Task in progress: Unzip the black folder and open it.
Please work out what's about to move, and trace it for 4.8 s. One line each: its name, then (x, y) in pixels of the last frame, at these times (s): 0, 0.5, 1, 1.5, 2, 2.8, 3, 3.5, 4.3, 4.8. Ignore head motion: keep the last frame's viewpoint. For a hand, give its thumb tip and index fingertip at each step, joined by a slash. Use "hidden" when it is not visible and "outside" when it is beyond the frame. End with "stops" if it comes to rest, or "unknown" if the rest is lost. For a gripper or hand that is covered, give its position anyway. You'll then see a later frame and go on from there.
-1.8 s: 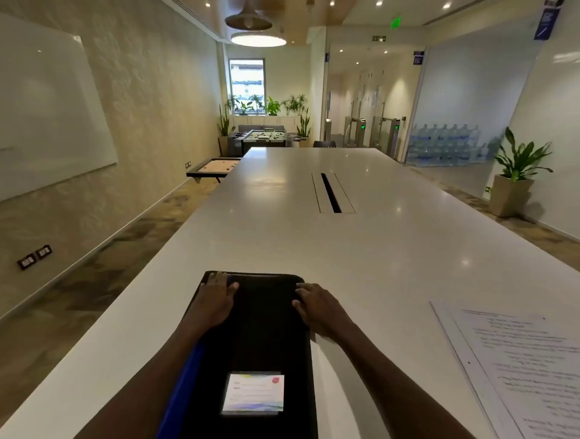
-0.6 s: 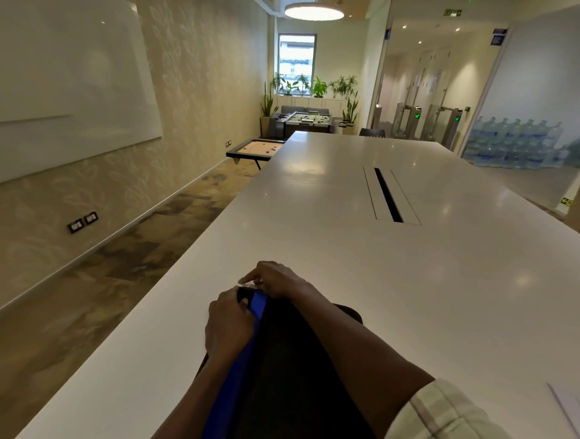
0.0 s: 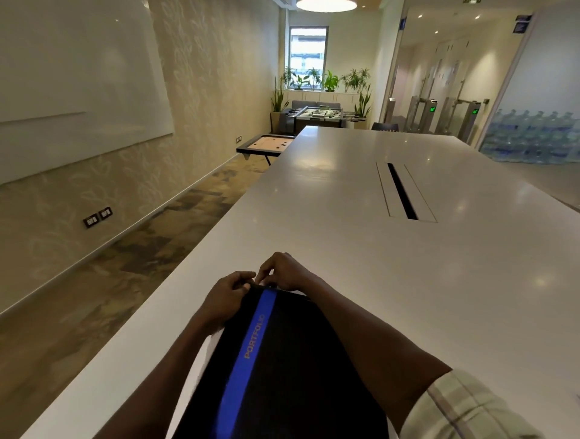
black zip folder with blue stripe: (288, 373) (289, 373) (287, 372) (290, 378) (285, 381) (286, 377) (285, 376) (286, 377) (291, 376) (279, 386)
left hand: (247, 283)/(256, 274) (248, 281)/(244, 276) (247, 282)/(251, 282) (288, 290)/(291, 292) (293, 293)/(292, 294) (322, 299)/(323, 298) (321, 300)/(323, 299) (321, 300)/(322, 300) (322, 302)/(321, 301) (383, 369)/(344, 339)
right hand: (267, 283)/(259, 283) (273, 284)/(266, 284) (313, 294)/(305, 293) (315, 295)/(306, 295) (364, 304)/(355, 302) (377, 314)/(366, 314) (380, 323)/(374, 322) (388, 346)/(381, 344) (393, 390)/(384, 387) (393, 392)/(383, 386)

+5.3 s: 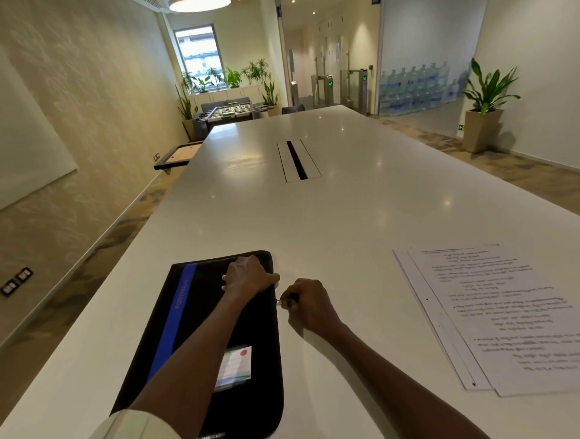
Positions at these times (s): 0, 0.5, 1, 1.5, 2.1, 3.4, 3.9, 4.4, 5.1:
black zip folder with blue stripe: (203, 324) (205, 328) (206, 334) (209, 335) (211, 336) (207, 347) stops
left hand: (278, 276)/(257, 276) (281, 282)/(256, 277) (278, 305)/(259, 308) (280, 305)/(260, 308) (281, 346)/(255, 338) (253, 375)/(239, 379) (259, 435)/outside (262, 438)/outside outside
right hand: (290, 303)/(280, 303) (292, 326)/(282, 327) (287, 328)/(281, 328) (290, 359)/(285, 359) (294, 371)/(286, 375) (263, 438)/outside outside (259, 383)/(298, 403) (251, 391)/(287, 400)

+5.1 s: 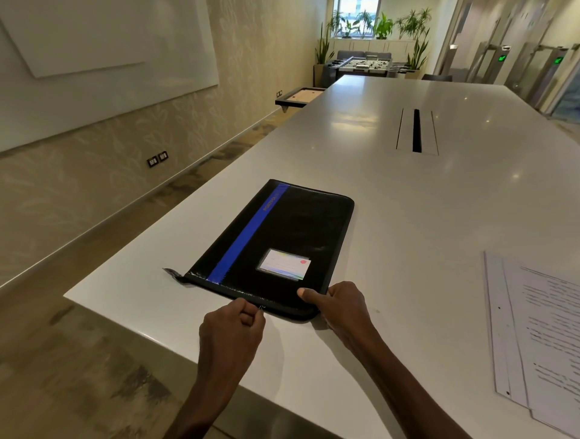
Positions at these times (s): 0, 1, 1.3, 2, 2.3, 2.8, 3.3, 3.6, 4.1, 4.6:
black zip folder with blue stripe: (282, 241) (288, 242) (289, 243) (291, 244) (291, 244) (290, 241) (284, 237) (273, 240) (253, 226) (239, 227)
left hand: (260, 312)/(258, 324) (222, 303)/(224, 307) (206, 297)/(207, 300) (166, 285)/(170, 288) (169, 285)/(169, 286) (267, 309)/(254, 266) (239, 268)/(240, 249) (206, 242)/(213, 235) (174, 231)/(174, 231) (160, 239)/(156, 237)
right hand: (299, 288)/(324, 309) (302, 287)/(324, 312) (302, 287)/(323, 311) (303, 286)/(326, 312) (301, 285)/(323, 313) (306, 278)/(318, 303) (325, 251)/(317, 267) (302, 291)/(303, 281) (301, 290)/(304, 271) (301, 291)/(307, 268)

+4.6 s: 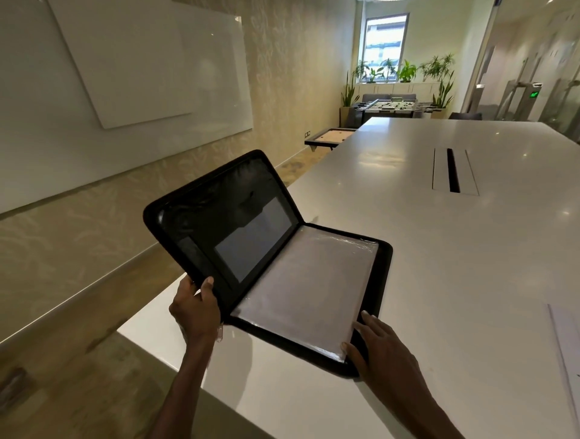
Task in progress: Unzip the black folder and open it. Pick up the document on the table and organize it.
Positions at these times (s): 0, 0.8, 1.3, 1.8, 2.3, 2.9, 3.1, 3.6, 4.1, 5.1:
black zip folder with blue stripe: (274, 264) (270, 265) (268, 264) (292, 264) stops
stack of handwritten papers: (568, 358) (568, 358) (568, 358) (568, 358) (568, 358) outside outside outside outside outside
left hand: (207, 279)/(203, 277) (209, 289)/(201, 293) (284, 297)/(250, 275) (379, 309)/(362, 285) (522, 351)/(511, 335) outside/(562, 347) outside outside outside/(565, 350) outside
right hand: (345, 340)/(349, 314) (343, 338)/(350, 312) (348, 336)/(348, 317) (410, 352)/(411, 328) (565, 389)/(572, 369) outside outside outside outside outside

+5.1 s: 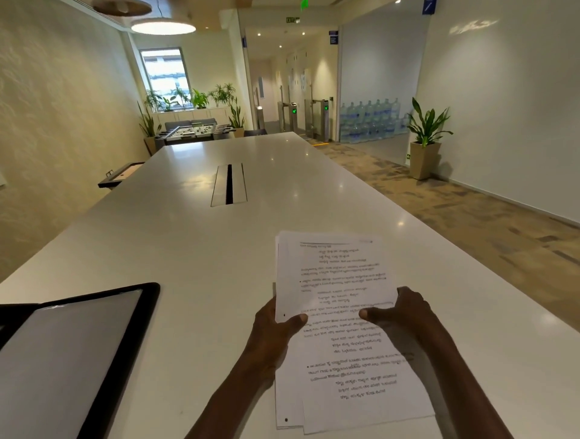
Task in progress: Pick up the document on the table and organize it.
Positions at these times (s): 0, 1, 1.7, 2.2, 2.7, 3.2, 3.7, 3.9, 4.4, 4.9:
stack of handwritten papers: (343, 321) (323, 260) (320, 261) (322, 250) (322, 259) (321, 255) (322, 256) (318, 257) (342, 199) (322, 224)
left hand: (309, 318)/(302, 295) (286, 262)/(274, 251) (291, 253)/(278, 240) (297, 253)/(286, 241) (300, 265)/(289, 253) (299, 265)/(289, 254) (300, 278)/(290, 269) (299, 278)/(288, 267) (293, 267)/(279, 248) (278, 258)/(264, 242)
right hand: (359, 313)/(380, 301) (358, 260)/(361, 238) (349, 255)/(351, 232) (349, 253)/(354, 232) (347, 266)/(350, 246) (343, 266)/(348, 247) (338, 279)/(342, 262) (338, 278)/(341, 263) (342, 247)/(345, 231) (361, 245)/(362, 228)

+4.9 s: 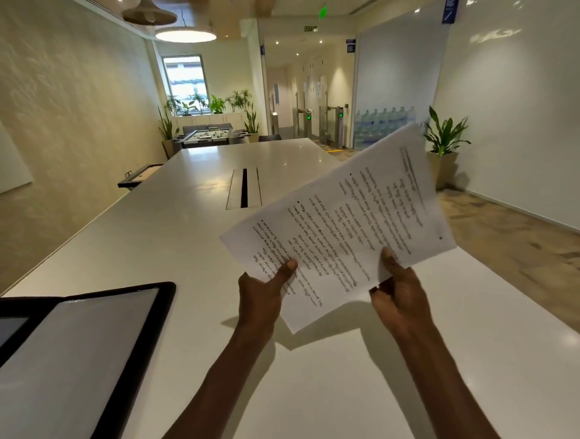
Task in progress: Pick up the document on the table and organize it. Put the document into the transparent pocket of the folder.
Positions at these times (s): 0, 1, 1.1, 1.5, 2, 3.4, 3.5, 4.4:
black zip folder with blue stripe: (54, 358) (54, 358) (54, 358) (54, 358) (54, 358) (54, 358) (54, 358) outside
stack of handwritten papers: (340, 231) (330, 291) (330, 289) (329, 274) (326, 285) (141, 311) (123, 314) (58, 337)
left hand: (296, 263)/(283, 246) (284, 291)/(274, 275) (284, 288)/(276, 273) (282, 273)/(270, 268) (281, 294)/(271, 281) outside outside outside
right hand: (379, 254)/(380, 236) (376, 300)/(375, 274) (373, 298)/(374, 273) (372, 282)/(378, 262) (367, 296)/(370, 276) (191, 310)/(194, 293) (170, 314)/(177, 295) (104, 342)/(116, 319)

